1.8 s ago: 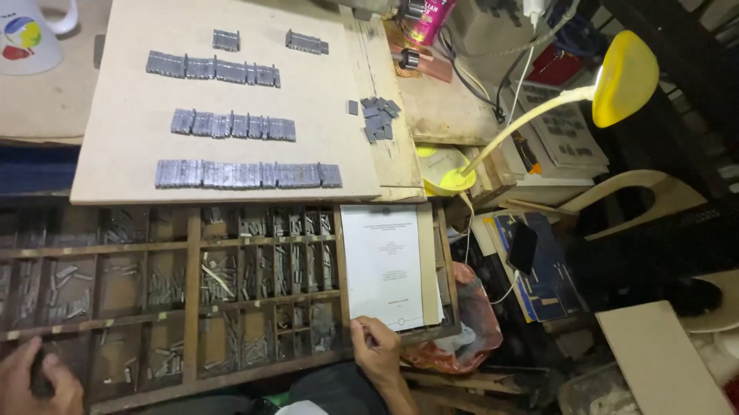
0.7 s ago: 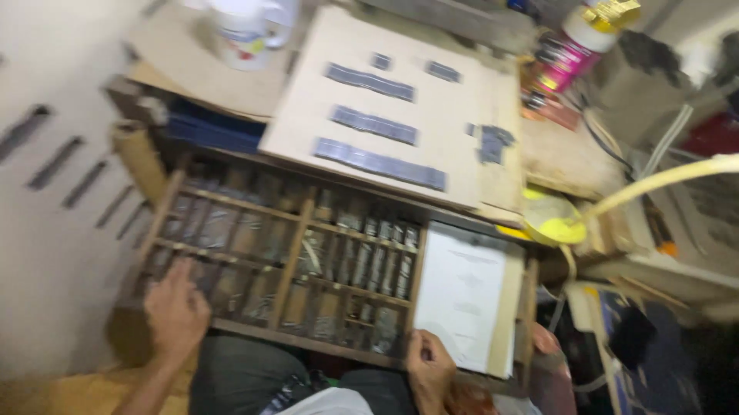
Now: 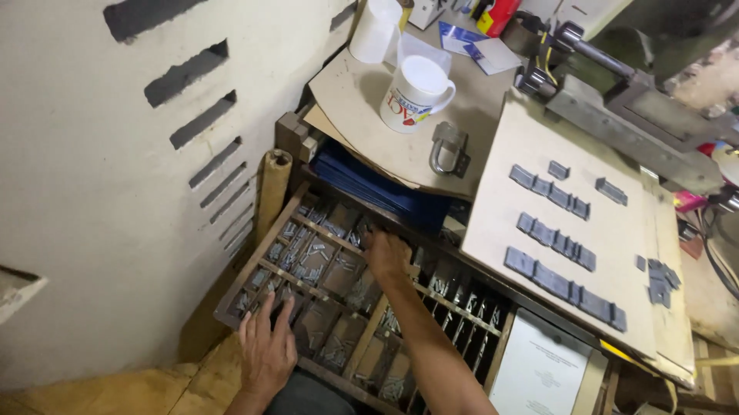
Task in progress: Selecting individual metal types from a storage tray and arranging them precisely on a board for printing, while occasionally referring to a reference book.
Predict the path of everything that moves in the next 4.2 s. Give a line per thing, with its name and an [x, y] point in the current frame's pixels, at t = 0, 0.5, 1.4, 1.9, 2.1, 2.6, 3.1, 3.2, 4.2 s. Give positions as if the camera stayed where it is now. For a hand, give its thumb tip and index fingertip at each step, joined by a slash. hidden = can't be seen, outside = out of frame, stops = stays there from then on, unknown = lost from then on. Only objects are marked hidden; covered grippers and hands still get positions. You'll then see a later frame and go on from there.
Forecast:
left hand: [286, 328]/[292, 300] [303, 323]/[304, 297] [334, 368]/[345, 339] [268, 343]/[279, 320] [266, 328]/[272, 309] [276, 327]/[270, 299] [289, 331]/[284, 304] [291, 330]/[285, 302] [332, 373]/[327, 347]
right hand: [365, 248]/[369, 245] [367, 295]/[363, 292] [348, 357]/[347, 332] [317, 213]/[324, 211] [319, 216]/[318, 215] [319, 222]/[317, 223] [318, 218]/[319, 212] [319, 219]/[314, 213] [377, 341]/[372, 333]

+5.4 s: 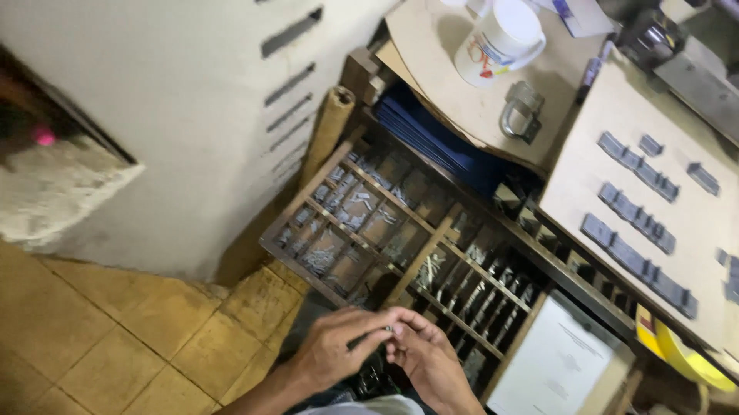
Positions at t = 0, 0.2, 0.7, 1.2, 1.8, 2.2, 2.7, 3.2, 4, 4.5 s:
small row of metal type: [387, 330] hidden hidden hidden hidden [331, 288] [353, 304] [380, 308] [424, 315] [462, 344]
left hand: [388, 336]/[397, 311] [359, 338]/[375, 325] [318, 313]/[320, 302] [334, 324]/[339, 308] [312, 313]/[316, 294] [332, 298]/[328, 275] [346, 312]/[351, 287] [340, 320]/[351, 303] [424, 322]/[426, 293] [460, 352]/[467, 325]
right hand: [394, 325]/[385, 314] [371, 311]/[364, 302] [304, 261]/[302, 252] [364, 293]/[361, 288] [299, 247]/[294, 250] [364, 276]/[362, 272] [360, 306]/[351, 302] [384, 240]/[377, 238] [450, 308]/[446, 302] [487, 353]/[479, 333]

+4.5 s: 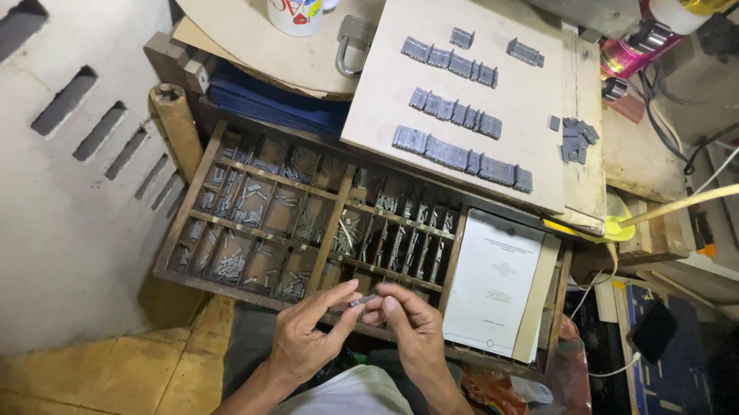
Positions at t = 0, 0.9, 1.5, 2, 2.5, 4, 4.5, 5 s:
small row of metal type: [359, 302] [345, 304] [335, 306] [343, 309] [347, 311] hidden hidden hidden
left hand: [358, 311]/[354, 282] [353, 334]/[362, 309] [340, 313]/[338, 285] [345, 316]/[343, 286] [350, 318]/[347, 288] [393, 365]/[392, 317] [386, 333]/[400, 310] [389, 322]/[395, 314]
right hand: [387, 301]/[379, 284] [386, 297]/[379, 293] [403, 266]/[402, 266] [406, 300]/[402, 296] [402, 314]/[397, 304] [394, 324]/[391, 321] [420, 316]/[414, 304] [429, 304]/[425, 304]

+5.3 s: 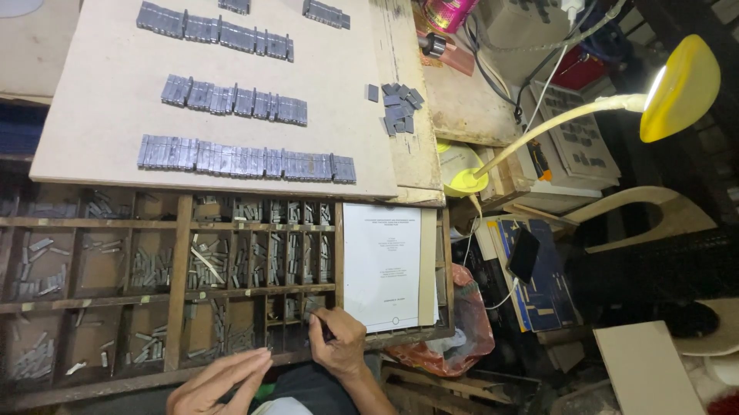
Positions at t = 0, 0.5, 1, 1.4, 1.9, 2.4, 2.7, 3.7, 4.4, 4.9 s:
small row of metal type: hidden [262, 366] [203, 366] [163, 395] hidden hidden hidden [60, 400] hidden hidden
left hand: [266, 366]/[272, 348] [265, 356]/[264, 330] [209, 373]/[201, 346] [175, 398]/[158, 369] [167, 410]/[157, 394] outside/[145, 399] [129, 414]/[128, 398] [74, 403]/[47, 379] [169, 396]/[166, 365] [167, 391]/[169, 368]
right hand: [313, 316]/[310, 315] [311, 316]/[309, 314] [306, 310]/[305, 302] [276, 273]/[276, 256] [266, 279]/[265, 265] [106, 284]/[114, 283] [63, 297]/[69, 267] [93, 384]/[83, 375] [227, 329]/[227, 331] [276, 248]/[274, 245]

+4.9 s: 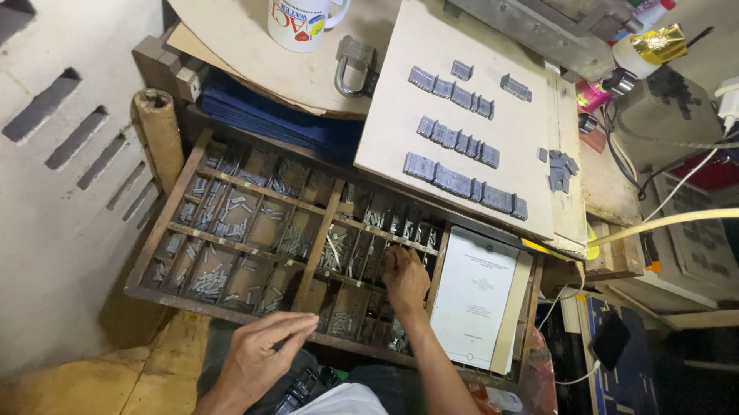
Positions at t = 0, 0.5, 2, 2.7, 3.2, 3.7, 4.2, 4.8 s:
small row of metal type: hidden hidden [206, 306] [278, 312] [333, 317] [340, 321] [349, 327] [352, 331]
left hand: [311, 335]/[319, 318] [330, 331]/[334, 314] [211, 313]/[213, 290] [281, 307]/[270, 279] [337, 325]/[333, 295] [348, 330]/[344, 303] [353, 336]/[350, 308] [355, 339]/[351, 311]
right hand: [392, 253]/[389, 251] [394, 305]/[390, 288] [200, 215]/[213, 235] [318, 276]/[314, 269] [350, 317]/[341, 309] [364, 333]/[364, 302] [375, 336]/[375, 306] [378, 340]/[377, 309]

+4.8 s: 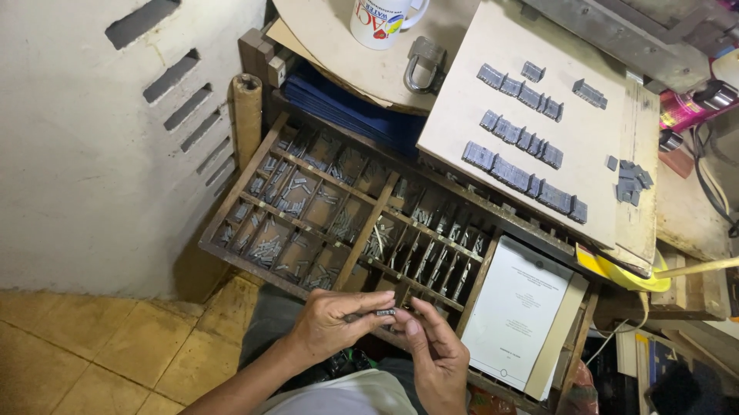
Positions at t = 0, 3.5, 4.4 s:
small row of metal type: [386, 312] hidden [628, 173]
left hand: [388, 320]/[388, 292] [326, 281]/[330, 257] [323, 278]/[322, 258]
right hand: [409, 326]/[413, 298] [585, 150]/[579, 162] [650, 155]/[643, 174]

